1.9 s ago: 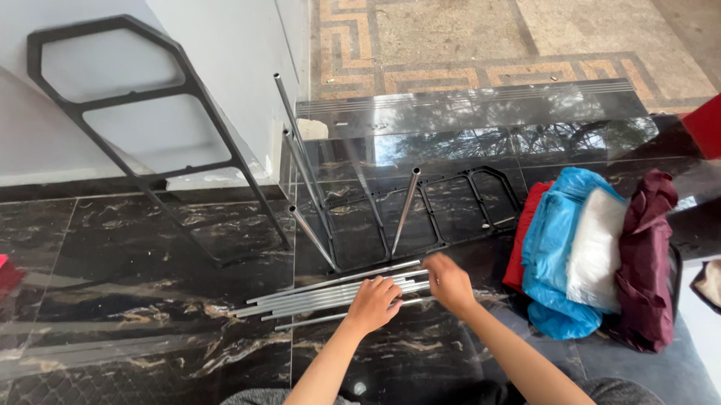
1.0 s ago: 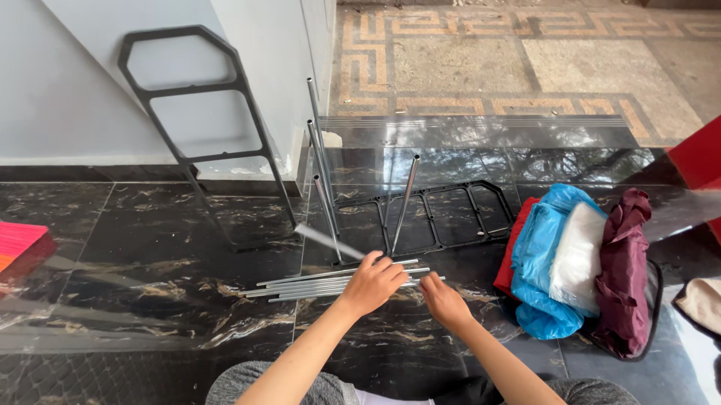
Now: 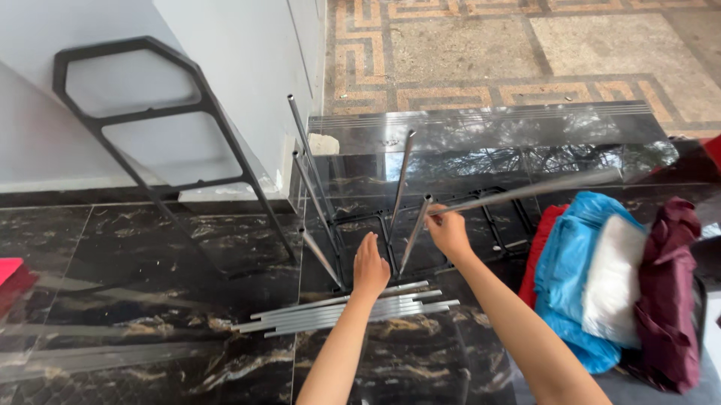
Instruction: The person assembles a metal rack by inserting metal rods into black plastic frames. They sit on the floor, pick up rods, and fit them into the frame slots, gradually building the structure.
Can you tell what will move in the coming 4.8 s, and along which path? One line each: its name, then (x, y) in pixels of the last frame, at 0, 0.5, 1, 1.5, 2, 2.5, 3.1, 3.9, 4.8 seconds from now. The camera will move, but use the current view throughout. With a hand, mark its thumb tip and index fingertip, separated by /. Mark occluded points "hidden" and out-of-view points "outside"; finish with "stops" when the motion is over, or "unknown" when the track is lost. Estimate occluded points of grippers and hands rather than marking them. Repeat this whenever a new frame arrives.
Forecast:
silver metal rod: (524, 192) (462, 156) (452, 146) (397, 129) (393, 127) (396, 143) (403, 129) (405, 164) (405, 164)
silver metal rod: (401, 186) (401, 186) (401, 186) (401, 186) (401, 186) (401, 186) (413, 183) (413, 197) (413, 197)
left hand: (381, 258)/(374, 232) (387, 241)/(374, 218) (386, 239)/(375, 215) (382, 241)/(376, 214) (383, 241)/(375, 215) (382, 235)/(376, 216) (398, 179)/(399, 180) (384, 215)/(367, 201) (394, 329)/(392, 321)
right hand: (425, 217)/(423, 212) (401, 207)/(399, 203) (400, 201)/(398, 198) (388, 200)/(389, 198) (386, 201)/(388, 199) (390, 212)/(390, 202) (396, 243)/(392, 234) (404, 251)/(402, 235) (425, 327)/(423, 322)

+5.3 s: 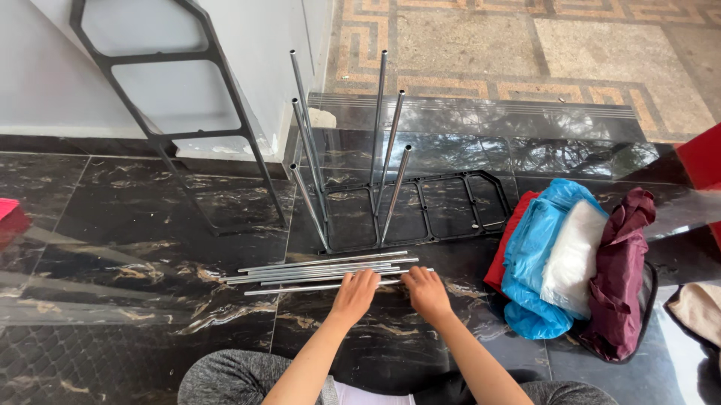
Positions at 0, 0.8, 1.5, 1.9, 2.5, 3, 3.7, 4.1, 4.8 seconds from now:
silver metal rod: (338, 286) (517, 186) (485, 175) (480, 177) (422, 189) (430, 212) (437, 209) stops
black plastic rack frame: (413, 211) (413, 211) (413, 211) (413, 211) (396, 218) stops
left hand: (372, 286)/(374, 282) (411, 271)/(419, 247) (410, 266)/(408, 239) (401, 265)/(402, 241) (369, 267)/(378, 249) (418, 236)/(415, 223) (426, 231)/(424, 226) (427, 233)/(424, 221) (370, 281)/(371, 272)
right hand: (413, 287)/(405, 278) (446, 238)/(447, 230) (436, 229)/(437, 224) (432, 232)/(432, 227) (410, 242)/(411, 238) (412, 250)/(410, 243) (413, 251)/(409, 241) (414, 250)/(415, 241) (401, 279)/(401, 270)

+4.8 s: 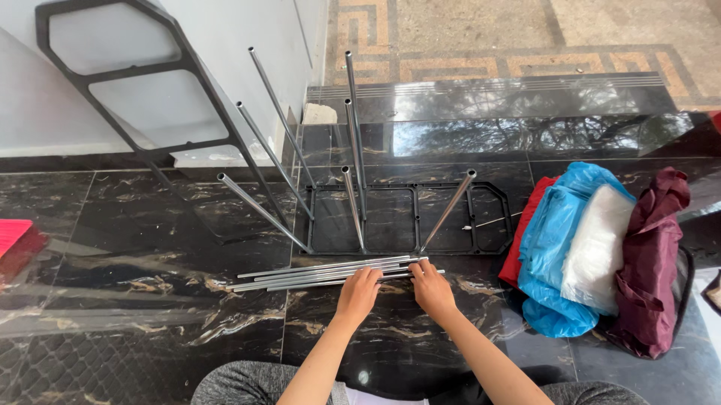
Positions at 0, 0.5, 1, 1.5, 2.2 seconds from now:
silver metal rod: (354, 280) (356, 285) (456, 252) (554, 185) (531, 160)
left hand: (380, 285)/(380, 275) (385, 288)/(380, 281) (453, 336)/(458, 337) (398, 271)/(405, 247) (413, 255)/(407, 227)
right hand: (412, 280)/(412, 272) (427, 291)/(423, 279) (463, 287)/(465, 277) (458, 241)/(460, 237) (442, 206)/(440, 202)

